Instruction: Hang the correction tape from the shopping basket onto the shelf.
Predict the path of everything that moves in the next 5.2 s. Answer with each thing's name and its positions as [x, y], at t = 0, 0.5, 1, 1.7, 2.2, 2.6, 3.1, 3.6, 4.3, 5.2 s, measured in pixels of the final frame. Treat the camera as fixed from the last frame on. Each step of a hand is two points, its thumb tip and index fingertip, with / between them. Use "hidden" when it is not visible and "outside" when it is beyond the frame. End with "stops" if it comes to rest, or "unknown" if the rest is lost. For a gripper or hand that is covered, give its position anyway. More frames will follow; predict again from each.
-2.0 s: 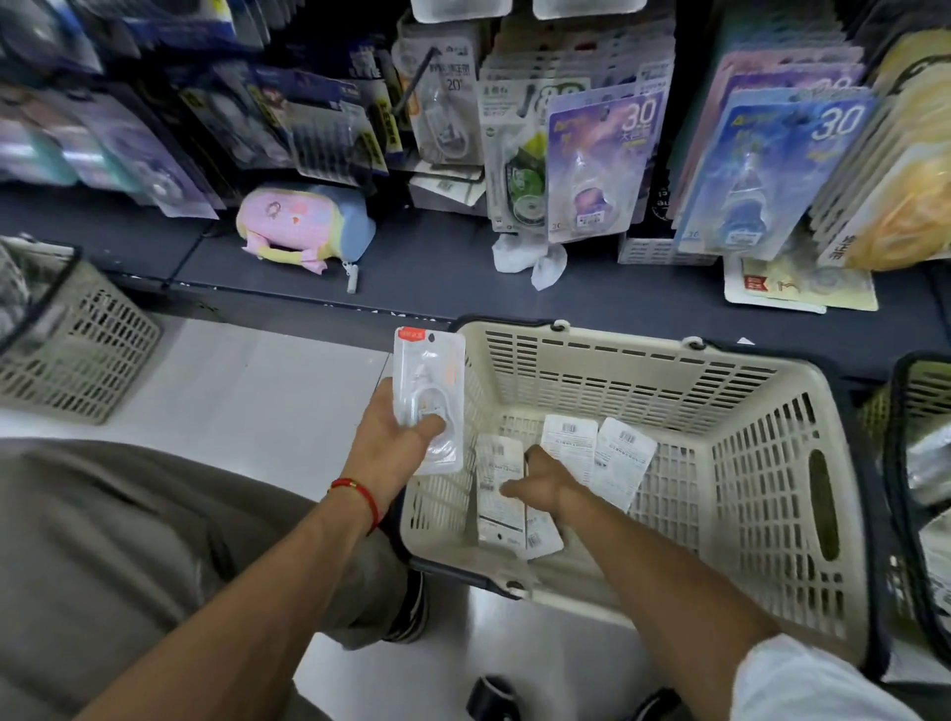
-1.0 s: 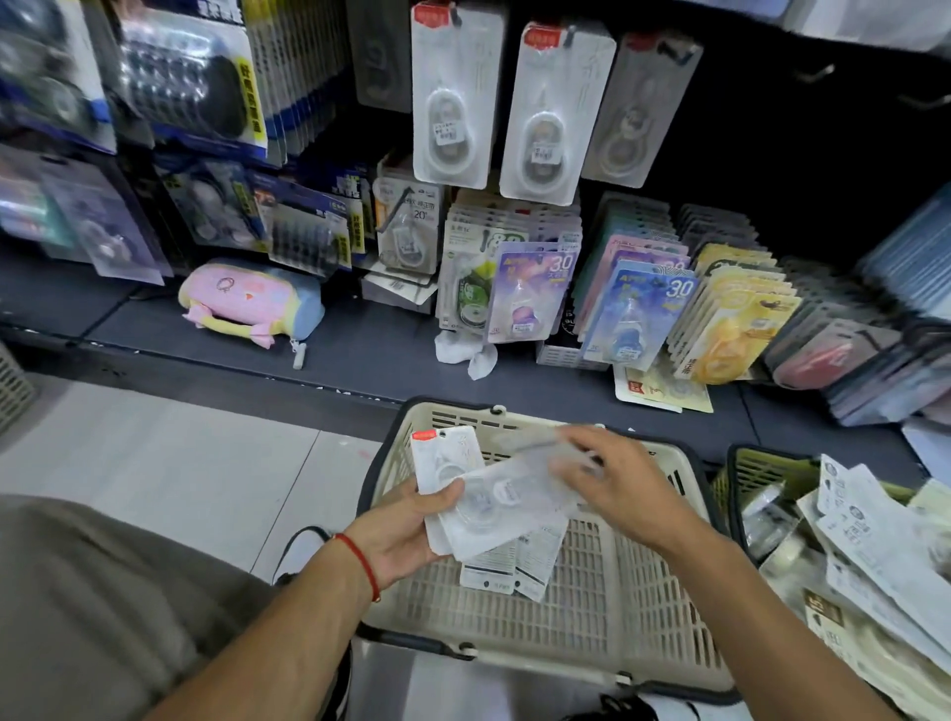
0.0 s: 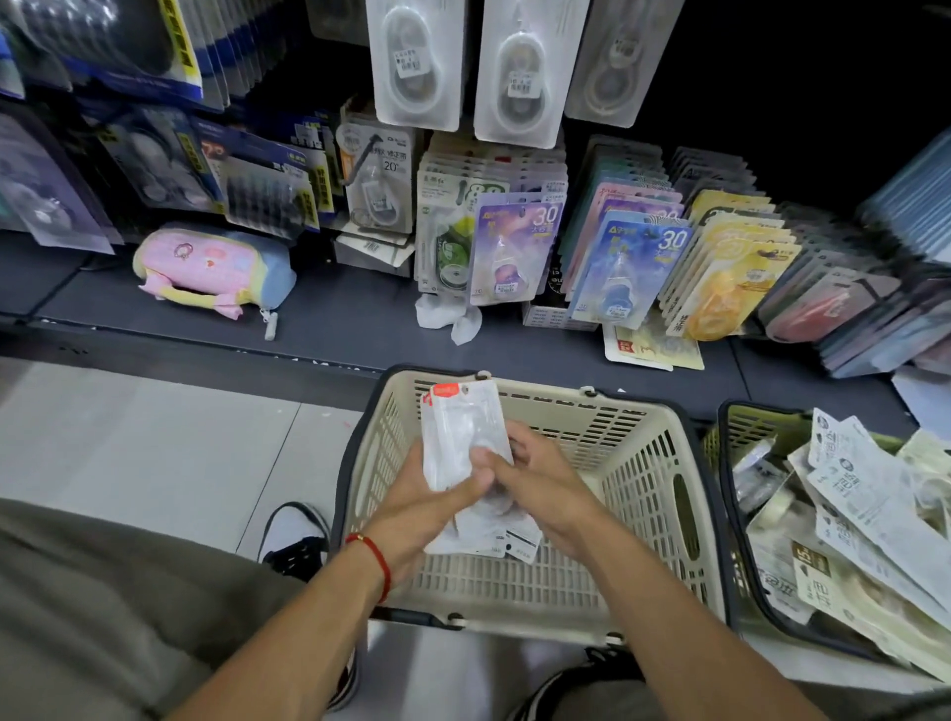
white correction tape pack with red label: [434, 446] [369, 485] [383, 481] [488, 431] [525, 278] [528, 200] [476, 100] [374, 20] [401, 31] [401, 23]
white correction tape pack with red label: [453, 461] [386, 490] [402, 486] [510, 427] [546, 298] [548, 211] [510, 112] [408, 41] [433, 51] [428, 49]
white correction tape pack with red label: [473, 453] [410, 475] [427, 472] [542, 409] [568, 307] [575, 216] [538, 107] [450, 45] [479, 58] [509, 62]
white correction tape pack with red label: [483, 541] [483, 541] [483, 470] [604, 467] [622, 317] [620, 200] [574, 69] [504, 46] [524, 76] [681, 43]
white correction tape pack with red label: [522, 538] [522, 538] [504, 469] [712, 513] [701, 328] [642, 247] [622, 86] [671, 39] [653, 11] hidden
left hand: [495, 470]/[471, 427] [422, 485]/[393, 447] [437, 481]/[409, 441] [542, 439]/[537, 406] [594, 319]/[562, 272] [609, 226]/[571, 192] [584, 112]/[540, 85] [513, 76]/[437, 38] [535, 103]/[467, 52] [532, 90]/[463, 46]
right hand: [472, 442]/[469, 424] [520, 579]/[477, 499] [510, 494]/[496, 472] [611, 414]/[623, 427] [661, 225]/[661, 228] [665, 165]/[663, 162] [619, 110]/[612, 102] [663, 50]/[680, 25] [598, 129]/[586, 145] [697, 68]/[712, 73]

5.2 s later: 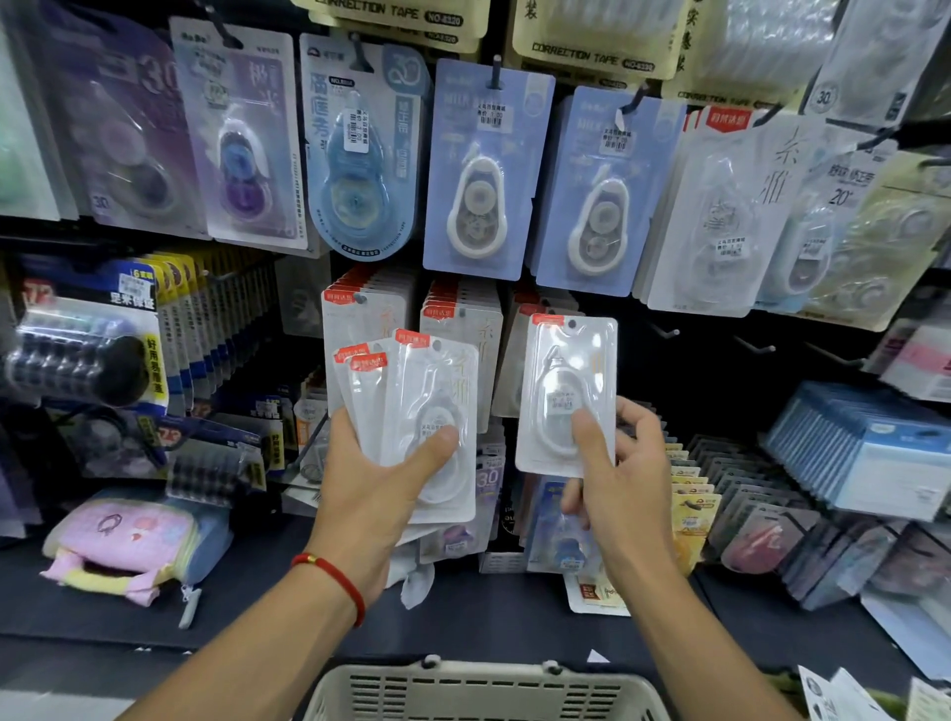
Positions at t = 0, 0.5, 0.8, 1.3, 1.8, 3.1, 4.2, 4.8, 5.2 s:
white correction tape pack with red label: [346, 389] [352, 393] [374, 403] [373, 425] [363, 419] [430, 444] [537, 400] [550, 393] [542, 369]
white correction tape pack with red label: [369, 404] [375, 408] [398, 419] [426, 455] [422, 452] [567, 397] hidden hidden hidden
white correction tape pack with red label: [432, 427] [438, 431] [452, 430] [567, 399] [562, 392] hidden hidden hidden hidden
white correction tape pack with red label: [568, 394] [548, 373] [548, 373] hidden hidden hidden hidden hidden hidden
left hand: [455, 434]/[399, 394] [461, 441]/[407, 398] [483, 442]/[421, 404] [448, 432]/[414, 402] [441, 424]/[407, 403] [435, 442]/[423, 414] [482, 491]/[470, 414] [488, 498]/[499, 432] [465, 475]/[482, 395]
right hand: [585, 407]/[599, 402] [547, 459]/[559, 450] [475, 471]/[478, 467] [588, 418]/[591, 410] [593, 410]/[585, 419] [587, 412]/[589, 407] [562, 431]/[564, 423] [569, 424]/[582, 419] [525, 440]/[523, 386]

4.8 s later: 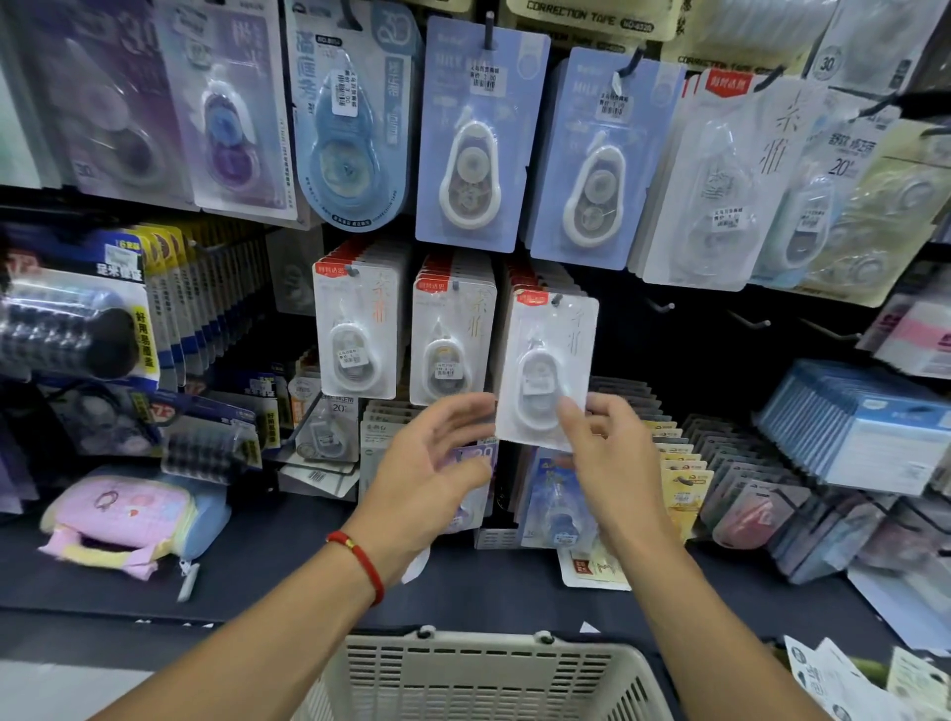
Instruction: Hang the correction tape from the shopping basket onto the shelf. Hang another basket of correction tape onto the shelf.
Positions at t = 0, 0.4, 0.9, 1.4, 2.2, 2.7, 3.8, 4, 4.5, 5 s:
beige shopping basket: [483, 681] [483, 681] [483, 681] outside [195, 706] stops
green shopping basket: [862, 687] [862, 687] [862, 687] [862, 687] outside outside outside [704, 672] stops
white correction tape pack with red label: [544, 369] [499, 319] stops
left hand: [481, 470]/[492, 404] [459, 449]/[476, 369] [387, 583]/[425, 530] outside/[198, 669] outside outside outside outside outside outside
right hand: [562, 397]/[576, 394] [518, 415]/[517, 361] [603, 581]/[598, 537] outside outside outside outside/[676, 697] outside outside outside

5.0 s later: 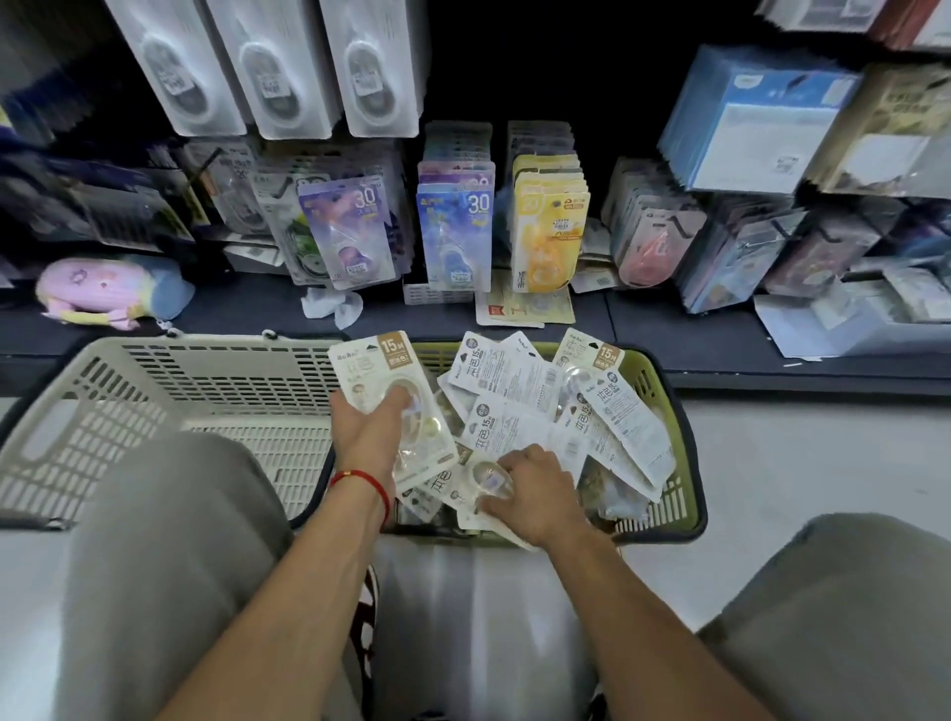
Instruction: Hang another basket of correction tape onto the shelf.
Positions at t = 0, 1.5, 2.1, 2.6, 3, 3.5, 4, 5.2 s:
cream 15m correction tape pack: [483, 488] [468, 32] [457, 23] outside outside outside hidden hidden
cream 15m correction tape pack: [394, 409] [345, 121] [355, 113] [399, 131] [483, 67] [487, 72] outside hidden
cream 15m correction tape pack: hidden [353, 195] [363, 191] [364, 176] [391, 186] [384, 174] [457, 149] [481, 53]
left hand: [400, 390]/[375, 379] [336, 90]/[316, 79] [345, 76]/[315, 64] [397, 97]/[347, 86] [380, 138]/[331, 88] [367, 113]/[317, 84] [421, 152]/[378, 79] [444, 430]/[460, 410]
right hand: [475, 497]/[498, 461] [497, 58]/[518, 38] [483, 35]/[500, 34] [409, 140]/[422, 138] [490, 51]/[506, 44] [504, 80]/[537, 94] [445, 102]/[457, 100] [523, 445]/[523, 416]

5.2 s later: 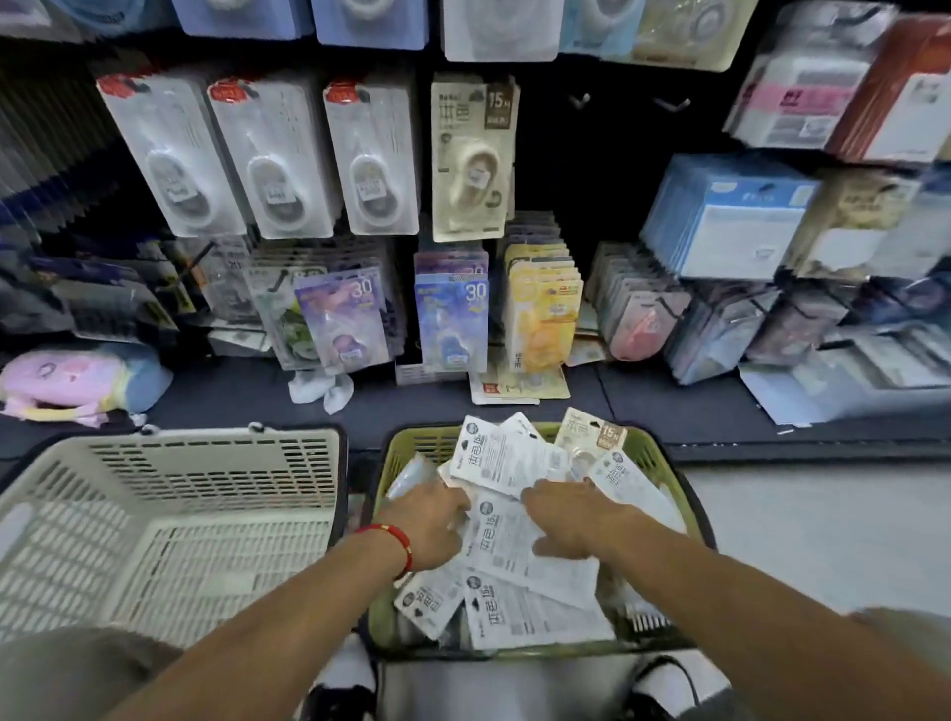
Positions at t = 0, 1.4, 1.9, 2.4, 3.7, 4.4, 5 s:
cream 15m correction tape pack: hidden [640, 516] [643, 514] [587, 486] [488, 215] [478, 171] [480, 108]
cream 15m correction tape pack: hidden [525, 535] [496, 584] [477, 565] [422, 289] [381, 268] [458, 235]
cream 15m correction tape pack: hidden hidden hidden hidden [355, 257] [281, 201] [375, 255]
cream 15m correction tape pack: hidden [411, 558] [446, 592] [426, 563] [324, 262] [279, 242] [352, 264]
left hand: [451, 530]/[465, 504] [394, 519]/[405, 507] [487, 569]/[462, 530] [465, 534]/[444, 512] [403, 252]/[387, 240] [371, 230]/[286, 200] [406, 226]/[362, 212]
right hand: [534, 539]/[531, 505] [543, 528]/[545, 533] [561, 520]/[583, 491] [585, 509]/[595, 467] [523, 179]/[506, 197] [499, 139]/[510, 157] [461, 210]/[470, 214]

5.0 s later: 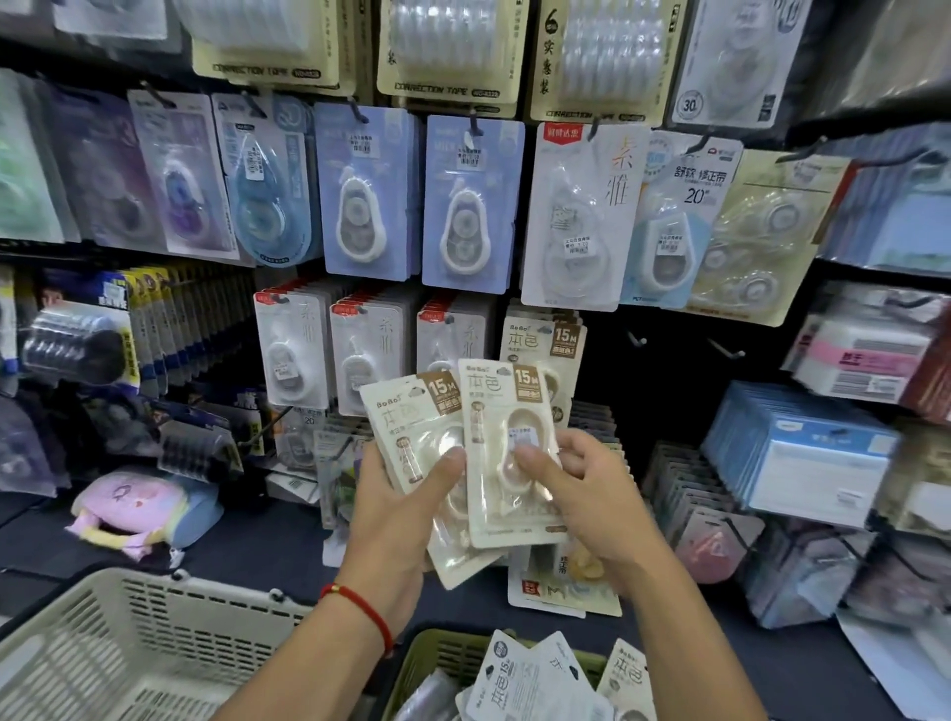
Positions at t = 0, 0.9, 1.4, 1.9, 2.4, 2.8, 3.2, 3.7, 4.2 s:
cream 15m correction tape pack: [513, 453] [535, 367] hidden hidden hidden hidden hidden hidden hidden
cream 15m correction tape pack: [431, 468] [431, 465] [529, 413] [542, 394] [538, 373] hidden hidden hidden hidden
cream 15m correction tape pack: [409, 476] [384, 455] [422, 465] [418, 462] [454, 455] [536, 409] [543, 396] [534, 369] [528, 344]
left hand: [464, 451]/[428, 423] [448, 440]/[407, 423] [435, 465]/[410, 428] [432, 463]/[409, 427] [462, 463]/[428, 424] [494, 501]/[475, 429] [505, 511]/[496, 429] [466, 466]/[463, 396] [459, 460]/[465, 393]
right hand: [518, 442]/[526, 434] [540, 424]/[548, 408] [547, 428]/[554, 424] [561, 412]/[570, 407] [509, 452]/[503, 451] [552, 417]/[557, 411] [560, 395]/[567, 395] [521, 435]/[523, 384] [536, 406]/[522, 348]

